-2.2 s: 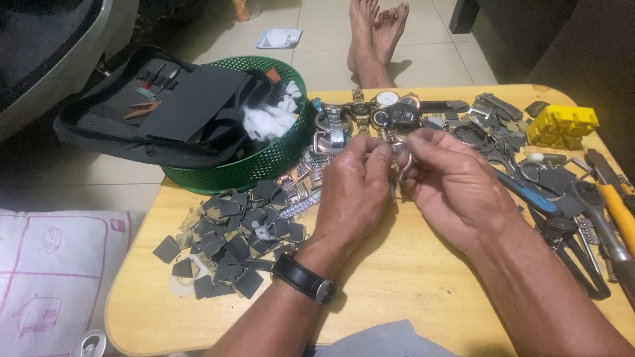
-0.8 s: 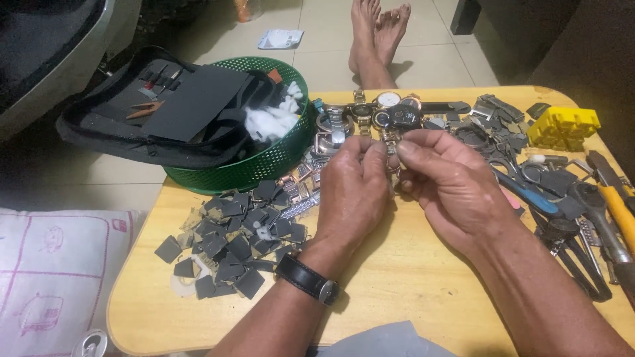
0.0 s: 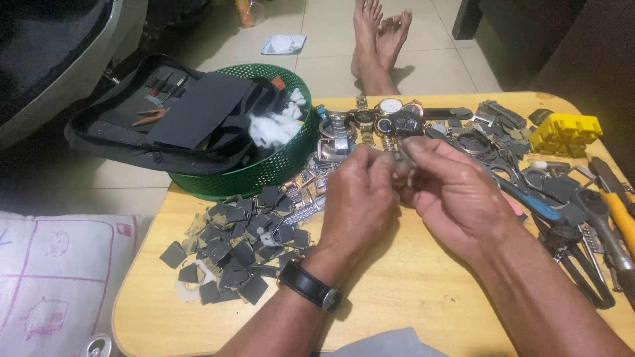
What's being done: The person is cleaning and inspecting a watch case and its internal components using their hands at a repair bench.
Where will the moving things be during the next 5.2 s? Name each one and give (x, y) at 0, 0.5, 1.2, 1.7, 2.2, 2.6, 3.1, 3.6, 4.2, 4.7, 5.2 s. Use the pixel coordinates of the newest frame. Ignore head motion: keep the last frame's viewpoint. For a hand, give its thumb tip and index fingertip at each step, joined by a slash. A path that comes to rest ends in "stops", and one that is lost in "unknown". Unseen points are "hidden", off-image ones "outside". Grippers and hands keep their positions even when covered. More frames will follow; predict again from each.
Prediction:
small dark sandpaper piece: (403, 148) (395, 160) (421, 140) (395, 158) (405, 151) (406, 153) (409, 147) (410, 148) stops
left hand: (391, 163)/(399, 167) (380, 156)/(386, 161) (376, 153)/(379, 155) (376, 156)/(381, 163) (380, 157)/(385, 165) (380, 154)/(386, 161) (388, 160)/(395, 171) (397, 162)/(404, 171) (394, 162)/(400, 164) stops
right hand: (418, 149)/(406, 140) (407, 155)/(393, 147) (427, 148)/(431, 141) (406, 157)/(409, 147) (415, 154)/(413, 141) (413, 156)/(410, 139) (420, 149)/(411, 140) (421, 148)/(411, 141) (425, 148)/(413, 136) stops

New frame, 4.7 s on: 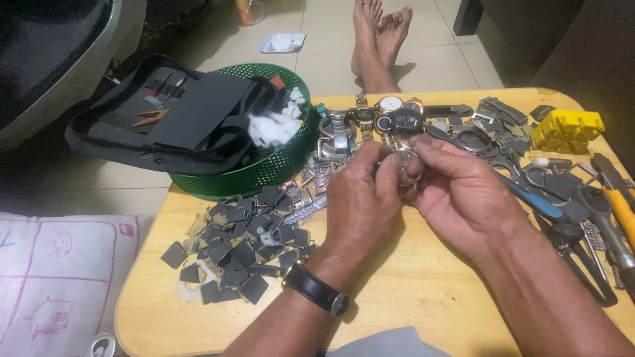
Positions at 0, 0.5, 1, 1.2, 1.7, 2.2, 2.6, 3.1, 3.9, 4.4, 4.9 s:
right hand: (425, 145)/(411, 135) (426, 143)/(412, 133) (423, 154)/(412, 136) (423, 147)/(413, 136) (426, 147)/(414, 135) (421, 162)/(412, 142) (423, 160)/(413, 140) (424, 149)/(413, 137) (423, 150)/(416, 136) (422, 155)/(412, 137) (419, 147)/(407, 135)

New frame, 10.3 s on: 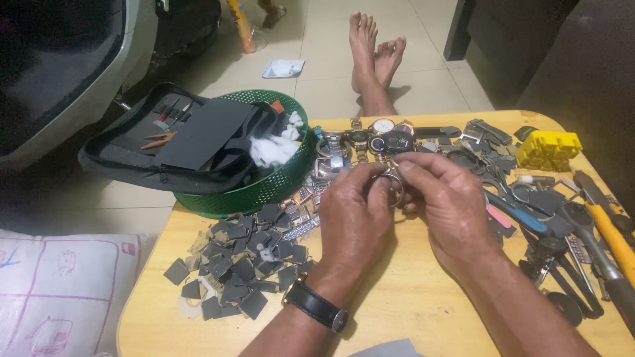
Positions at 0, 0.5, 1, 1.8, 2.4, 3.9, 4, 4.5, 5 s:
small dark sandpaper piece: (398, 165) (399, 167) (410, 175) (404, 167) (403, 168) (410, 172) (401, 177) (399, 174) (403, 168)
left hand: (377, 183)/(387, 169) (380, 182)/(391, 165) (379, 181)/(389, 165) (389, 181)/(403, 175) (387, 178)/(399, 173) (392, 181)/(404, 174) (378, 179)/(392, 169) (378, 176)/(392, 165) (389, 181)/(401, 181)
right hand: (402, 165)/(400, 157) (402, 165)/(404, 159) (414, 156)/(413, 161) (410, 166)/(405, 160) (407, 164)/(409, 160) (413, 162)/(402, 165) (408, 164)/(397, 170) (405, 164)/(395, 165) (405, 165)/(400, 158)

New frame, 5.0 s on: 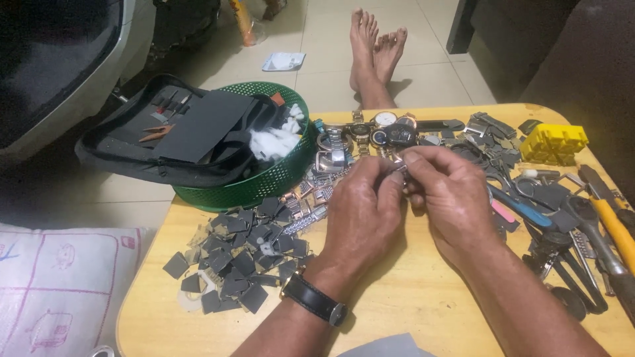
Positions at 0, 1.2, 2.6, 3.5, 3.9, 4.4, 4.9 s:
small dark sandpaper piece: (405, 162) (397, 164) (395, 164) (402, 163) (401, 162) (402, 165) (393, 167)
left hand: (391, 175)/(403, 175) (383, 177)/(398, 181) (386, 179)/(399, 184) (380, 176)/(396, 180) (381, 176)/(395, 181) (380, 178)/(394, 183) (374, 174)/(390, 177)
right hand: (407, 159)/(402, 152) (403, 170)/(403, 157) (407, 166)/(422, 148) (410, 163)/(422, 146) (409, 166)/(416, 149) (412, 172)/(413, 152) (401, 175)/(400, 161)

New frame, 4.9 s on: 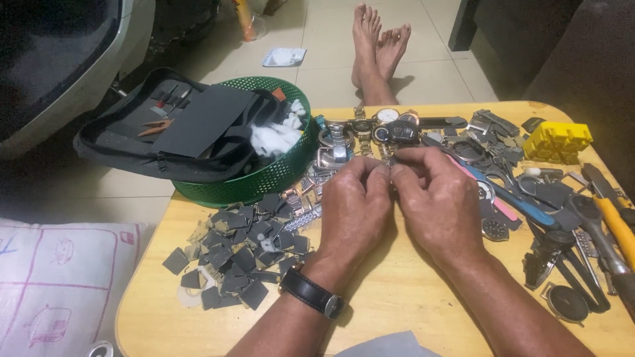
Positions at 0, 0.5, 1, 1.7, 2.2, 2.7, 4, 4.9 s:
right hand: (401, 172)/(400, 158) (411, 171)/(405, 157) (411, 168)/(408, 155) (413, 171)/(404, 161) (416, 168)/(408, 158) (414, 168)/(403, 161) (395, 165)/(398, 158) (397, 172)/(398, 165)

